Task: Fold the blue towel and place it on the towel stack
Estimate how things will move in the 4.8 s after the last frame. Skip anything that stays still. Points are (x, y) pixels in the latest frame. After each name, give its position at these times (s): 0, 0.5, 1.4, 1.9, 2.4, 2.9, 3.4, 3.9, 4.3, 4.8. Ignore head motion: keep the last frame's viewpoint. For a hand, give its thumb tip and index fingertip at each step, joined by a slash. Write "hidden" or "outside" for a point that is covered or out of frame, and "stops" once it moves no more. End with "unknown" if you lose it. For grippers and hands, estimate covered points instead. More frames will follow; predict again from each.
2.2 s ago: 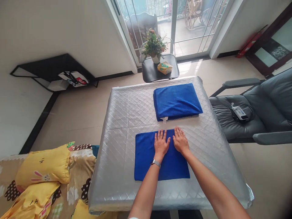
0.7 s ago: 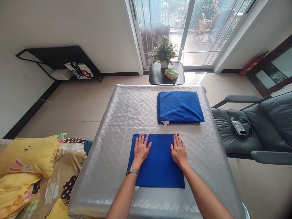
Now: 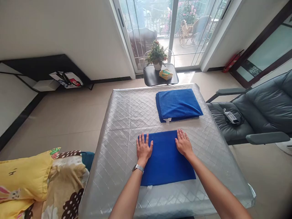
left hand: (152, 141)/(148, 134) (155, 138)/(149, 131) (147, 143)/(144, 135) (151, 143)/(146, 135) (174, 150)/(169, 141) (149, 158)/(143, 150) (180, 168)/(177, 156) (149, 178)/(142, 168) (174, 165)/(169, 153) (155, 167)/(148, 158)
right hand: (177, 139)/(178, 130) (176, 139)/(178, 129) (176, 139)/(178, 129) (177, 144)/(179, 135) (178, 146)/(179, 137) (178, 150)/(180, 140) (181, 167)/(183, 156) (181, 167)/(183, 156) (181, 161)/(182, 150) (180, 160)/(182, 150)

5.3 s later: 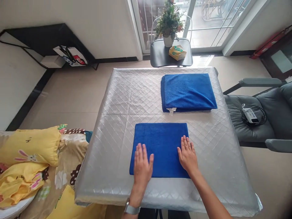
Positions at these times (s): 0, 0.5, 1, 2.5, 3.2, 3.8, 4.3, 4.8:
left hand: (154, 156)/(146, 145) (158, 149)/(152, 139) (147, 151)/(138, 142) (191, 138)/(188, 126) (149, 130)/(141, 122) (158, 132)/(153, 123) (181, 135)/(179, 124) (140, 127)/(132, 122)
right hand: (179, 148)/(183, 138) (179, 148)/(183, 137) (179, 144)/(183, 133) (180, 136)/(180, 126) (179, 134)/(182, 124) stops

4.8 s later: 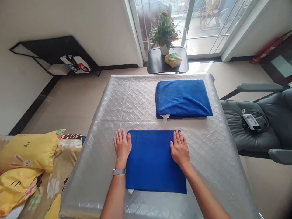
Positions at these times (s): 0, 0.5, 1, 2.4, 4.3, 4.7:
left hand: (131, 134)/(125, 128) (155, 141)/(151, 131) (170, 145)/(166, 131) (168, 141)/(163, 129) (135, 141)/(133, 132) (136, 140)/(133, 131)

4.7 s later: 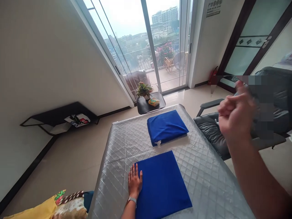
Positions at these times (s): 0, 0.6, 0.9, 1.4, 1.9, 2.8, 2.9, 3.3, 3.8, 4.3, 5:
left hand: (140, 172)/(137, 165) (168, 163)/(165, 154) (165, 163)/(161, 155) (142, 171)/(137, 162) (169, 176)/(164, 165) (165, 190)/(158, 177) (174, 193)/(168, 178) (150, 202)/(143, 190) (145, 204)/(138, 193) (180, 191)/(172, 176) (143, 204)/(135, 192)
right hand: (218, 108)/(219, 100) (168, 162)/(166, 152) (168, 162)/(167, 152) (168, 165)/(168, 155) (170, 174)/(169, 163) (176, 192)/(174, 179) (176, 192)/(174, 179) (176, 192)/(174, 179) (176, 192)/(174, 179) (175, 187)/(171, 175) (173, 185)/(171, 173)

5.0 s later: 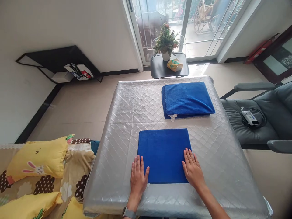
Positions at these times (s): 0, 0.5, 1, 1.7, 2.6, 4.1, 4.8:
blue towel: (165, 155) (165, 155) (165, 155) (165, 155) (165, 155) (167, 156) (171, 174)
left hand: (148, 167)/(141, 156) (187, 159)/(183, 145) (137, 161)/(130, 152) (162, 147)/(157, 137) (176, 140)/(173, 131) (143, 133)/(145, 131) unknown
right hand: (182, 160)/(184, 150) (183, 156)/(183, 146) (181, 152)/(184, 142) (181, 145)/(184, 135) (181, 138)/(182, 128) (189, 131)/(190, 128) unknown

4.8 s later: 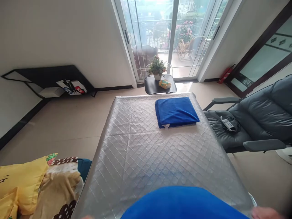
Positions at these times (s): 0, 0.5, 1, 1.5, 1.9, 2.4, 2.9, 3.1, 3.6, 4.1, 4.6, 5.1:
blue towel: (169, 177) (175, 194) (166, 160) (167, 158) stops

